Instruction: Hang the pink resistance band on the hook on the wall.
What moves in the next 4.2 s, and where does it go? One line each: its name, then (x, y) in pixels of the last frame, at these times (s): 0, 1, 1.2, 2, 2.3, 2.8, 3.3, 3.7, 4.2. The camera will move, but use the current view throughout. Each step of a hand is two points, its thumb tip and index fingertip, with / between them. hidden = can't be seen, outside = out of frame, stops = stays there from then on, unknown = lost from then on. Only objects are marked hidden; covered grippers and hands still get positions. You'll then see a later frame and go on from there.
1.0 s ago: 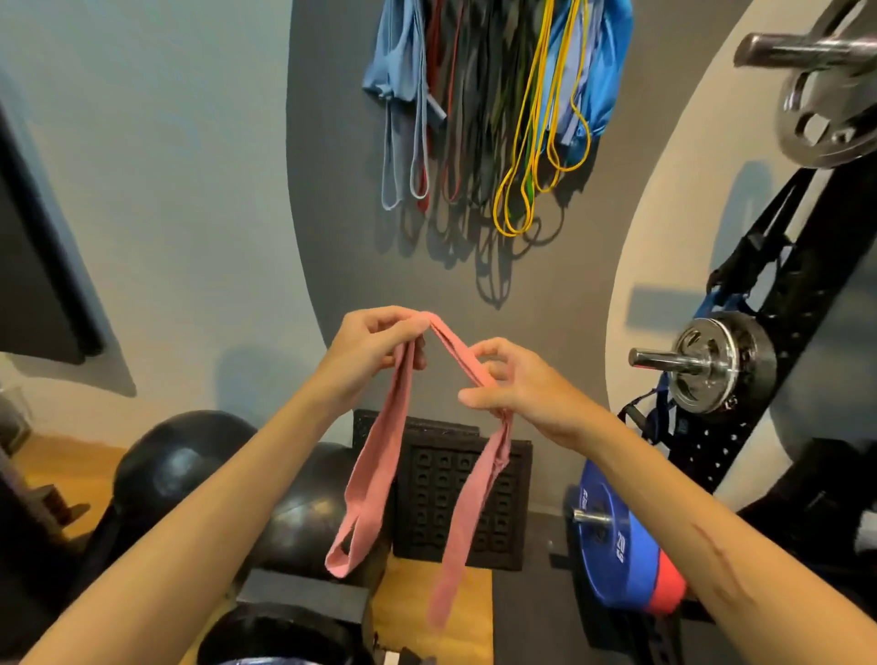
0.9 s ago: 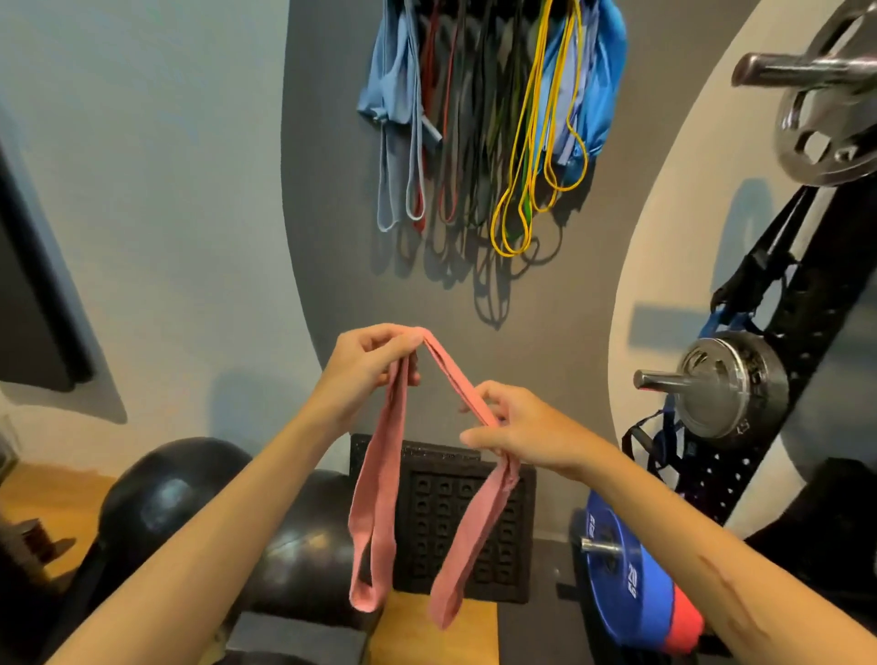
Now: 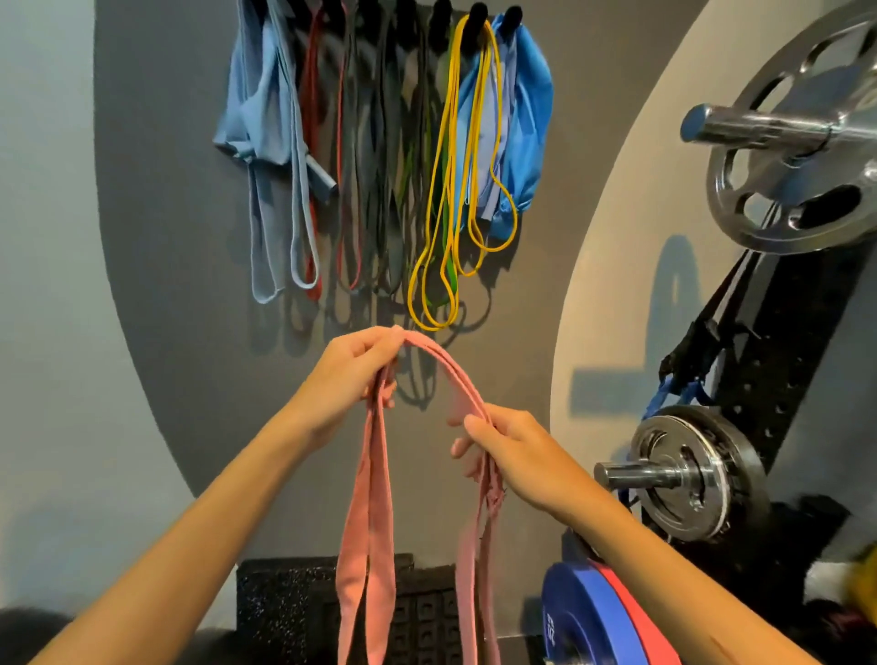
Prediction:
pink resistance band: (373, 480) (325, 277) (339, 228) (270, 125) (298, 130) (272, 133) (279, 125) (271, 154) (282, 156)
left hand: (404, 331)/(422, 354) (332, 188)/(334, 191) (343, 123)/(339, 128) outside outside/(274, 9) outside outside (277, 0)/(274, 13) (304, 52)/(302, 38)
right hand: (467, 416)/(447, 427) (398, 202)/(405, 212) (360, 145)/(376, 149) outside outside outside outside (329, 30)/(315, 17) (332, 96)/(319, 39)

